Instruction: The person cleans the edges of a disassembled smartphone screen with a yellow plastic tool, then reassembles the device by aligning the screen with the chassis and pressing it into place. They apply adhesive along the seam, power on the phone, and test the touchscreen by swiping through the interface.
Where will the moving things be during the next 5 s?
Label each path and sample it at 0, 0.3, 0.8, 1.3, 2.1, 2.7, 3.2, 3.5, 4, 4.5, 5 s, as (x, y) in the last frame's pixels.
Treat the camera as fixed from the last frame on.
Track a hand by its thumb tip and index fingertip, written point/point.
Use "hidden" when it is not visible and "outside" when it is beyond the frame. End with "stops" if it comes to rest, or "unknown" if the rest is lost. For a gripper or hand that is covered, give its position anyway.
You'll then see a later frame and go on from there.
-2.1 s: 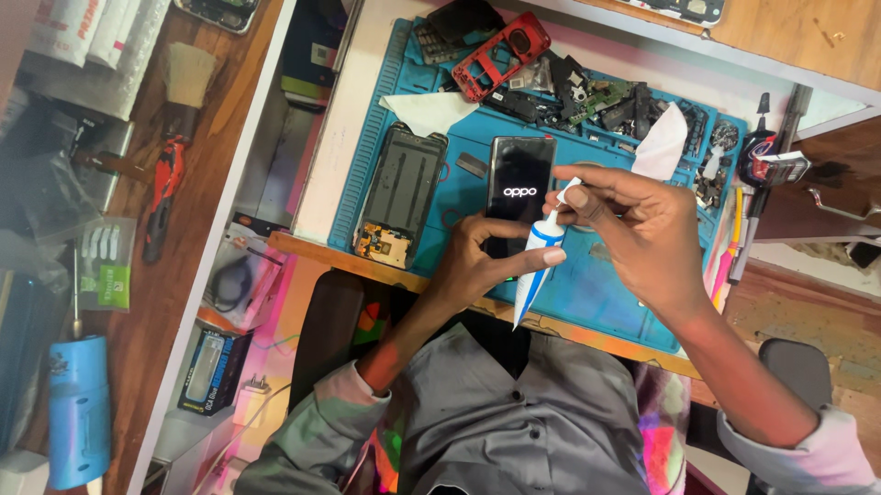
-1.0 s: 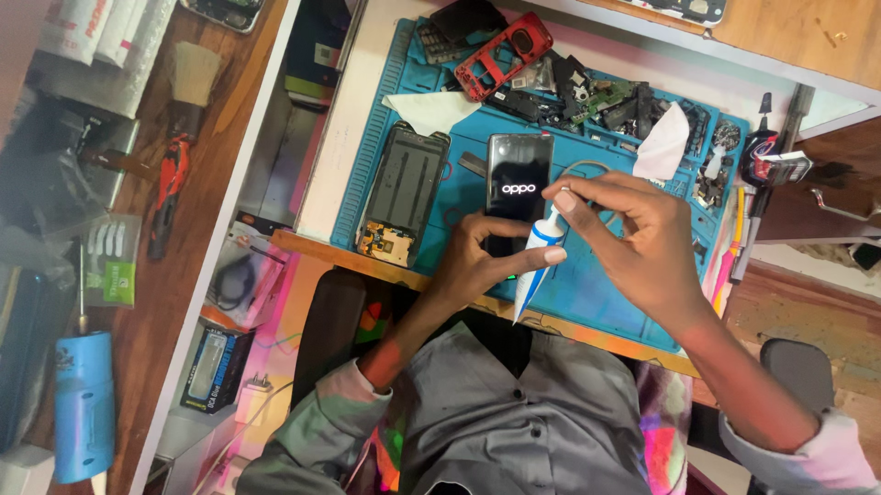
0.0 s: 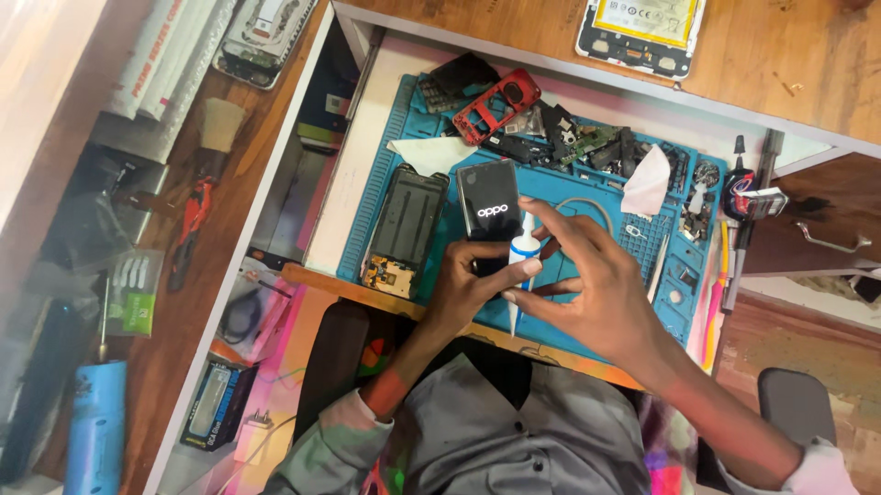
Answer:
black Oppo smartphone: (493, 223) (492, 224) (487, 230) (478, 227) (476, 233) (458, 222) (442, 215) (429, 211) (424, 207) (430, 208) (491, 229)
white and blue glue tube: (522, 265) (542, 263) (563, 24) (520, 11) hidden hidden hidden hidden hidden hidden hidden
left hand: (532, 270)/(530, 265) (495, 230)/(529, 250) (475, 217)/(526, 242) (437, 218)/(442, 162) (423, 207)/(472, 184) (402, 205)/(450, 175) (382, 200)/(430, 165) (369, 201)/(417, 166) (363, 199)/(409, 164) (372, 195)/(417, 162) (459, 218)/(471, 179)
right hand: (512, 296)/(523, 199) (547, 269)/(552, 192) outside (546, 31)/(570, 26) (601, 250)/(609, 226) (730, 245)/(757, 250) (712, 253)/(738, 255) (718, 258)/(743, 256) (645, 258)/(659, 244) (637, 257)/(646, 239) (569, 289)/(561, 261)

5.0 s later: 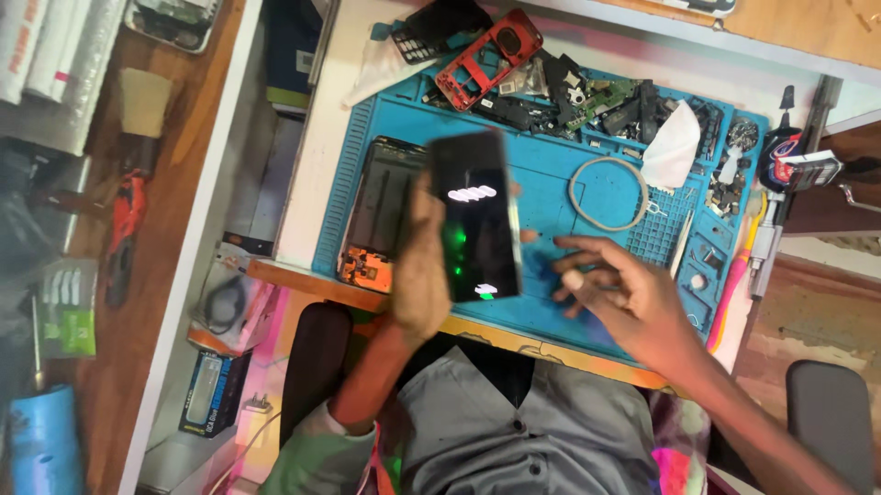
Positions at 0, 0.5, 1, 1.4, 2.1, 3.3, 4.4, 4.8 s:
black Oppo smartphone: (475, 216) (545, 251) (568, 240) (556, 246) (549, 264) (554, 272) (545, 279) (548, 279)
left hand: (434, 206)/(452, 153) (516, 257)/(513, 190) (508, 201)/(547, 200) (508, 208)/(557, 209) (494, 215)/(546, 208) (515, 227)/(567, 238) (510, 246)/(545, 258) (510, 244)/(546, 258)
right hand: (570, 282)/(562, 245) (602, 273)/(561, 235) (612, 270)/(588, 219) (604, 271)/(578, 218) (602, 281)/(569, 235) (624, 298)/(564, 249) (598, 313)/(579, 241) (604, 309)/(576, 240)

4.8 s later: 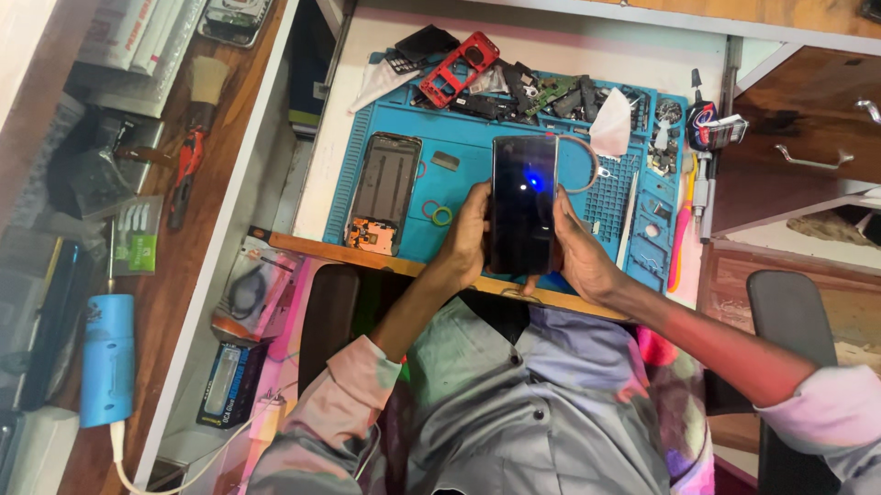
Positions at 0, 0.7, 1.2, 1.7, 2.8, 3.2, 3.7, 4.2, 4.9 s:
black Oppo smartphone: (523, 205) (525, 205) (524, 205) (523, 204) (509, 200) (483, 187) (481, 186) (484, 184) (489, 181)
left hand: (490, 182)/(521, 194) (491, 179)/(523, 188) (490, 180)/(521, 190) (487, 175)/(524, 187) (500, 173)/(513, 184) (469, 161)/(483, 171) (469, 159)/(485, 171) (472, 161)/(499, 169) (439, 155)/(509, 147)
right hand: (564, 204)/(542, 173) (569, 200)/(516, 200) (531, 234)/(520, 188) (525, 231)/(520, 185) (529, 233)/(511, 192) (535, 229)/(507, 193) (521, 239)/(505, 192) (517, 249)/(501, 198) (511, 255)/(499, 198)

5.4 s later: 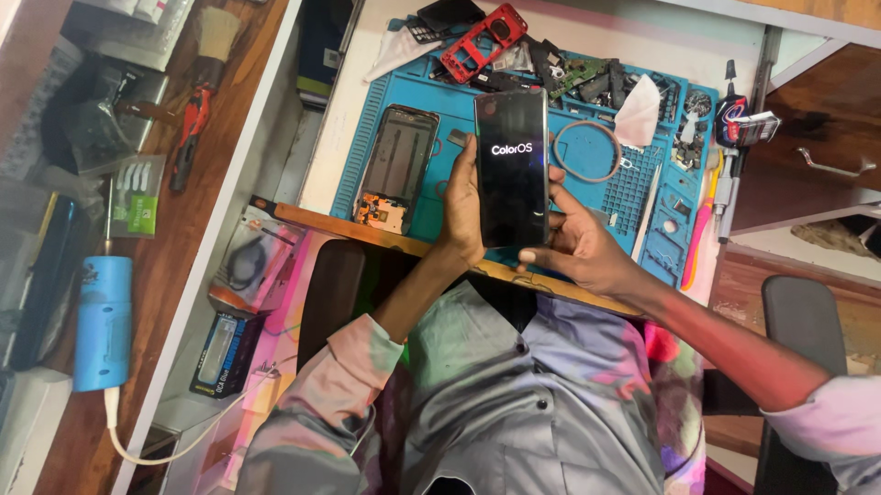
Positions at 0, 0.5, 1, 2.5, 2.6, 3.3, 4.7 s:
left hand: (465, 138)/(536, 146) (465, 136)/(541, 148) (466, 138)/(544, 152) (468, 139)/(538, 146) (469, 139)/(537, 146) (469, 139)/(537, 145) (453, 135)/(521, 130)
right hand: (523, 256)/(522, 179) (523, 251)/(519, 184) (526, 252)/(524, 182) (526, 253)/(524, 180) (526, 253)/(524, 180) (524, 254)/(519, 187) (608, 194)/(611, 183)

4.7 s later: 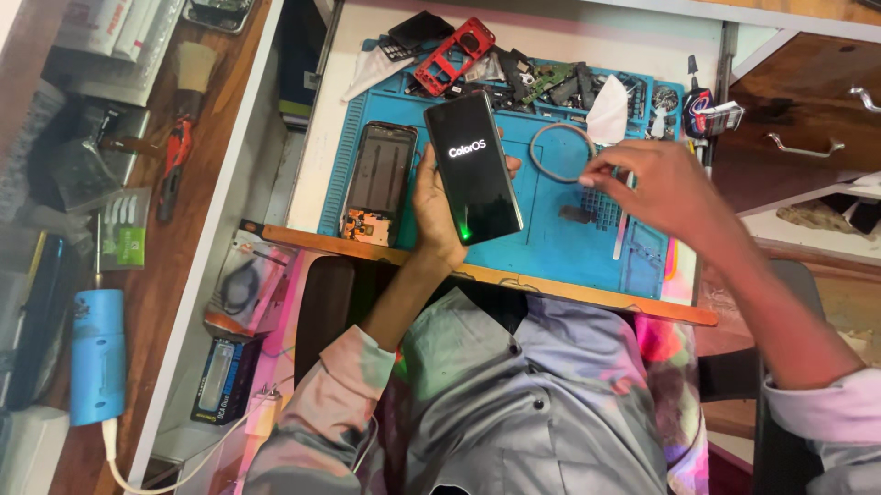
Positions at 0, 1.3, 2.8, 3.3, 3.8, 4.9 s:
black Oppo smartphone: (472, 168) (488, 177) stops
left hand: (427, 143)/(493, 134) (446, 146)/(510, 145) stops
right hand: (583, 191)/(585, 180) (644, 166)/(656, 156) (612, 182)/(613, 175) (621, 184)/(624, 177) (623, 161)/(634, 154) (518, 253)/(531, 165)

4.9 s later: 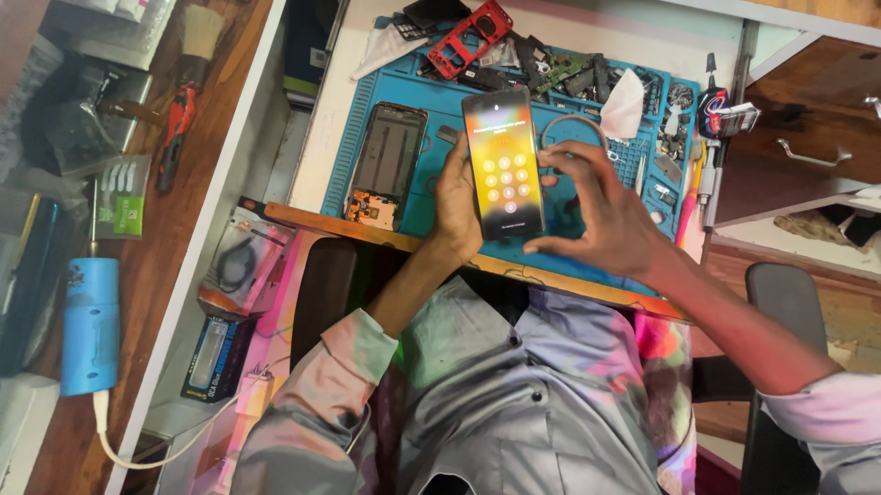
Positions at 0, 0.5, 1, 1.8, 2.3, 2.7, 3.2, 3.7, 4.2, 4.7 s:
black Oppo smartphone: (504, 164) (484, 152) (490, 157) (490, 158) (508, 162) (509, 163) (507, 166) (504, 164) (505, 166) (513, 169)
left hand: (462, 132)/(526, 135) (435, 128)/(504, 117) (445, 130)/(509, 122) (442, 131)/(507, 121) (465, 133)/(528, 131) (464, 133)/(523, 131) (463, 135)/(524, 135) (460, 134)/(523, 135) (462, 133)/(529, 134) (471, 133)/(536, 138)
right hand: (530, 247)/(549, 156) (567, 188)/(580, 142) (595, 168)/(584, 159) (571, 185)/(573, 149) (514, 239)/(507, 172) (523, 230)/(519, 167) (522, 238)/(515, 179) (531, 233)/(543, 163) (542, 221)/(552, 140) (553, 200)/(568, 122)

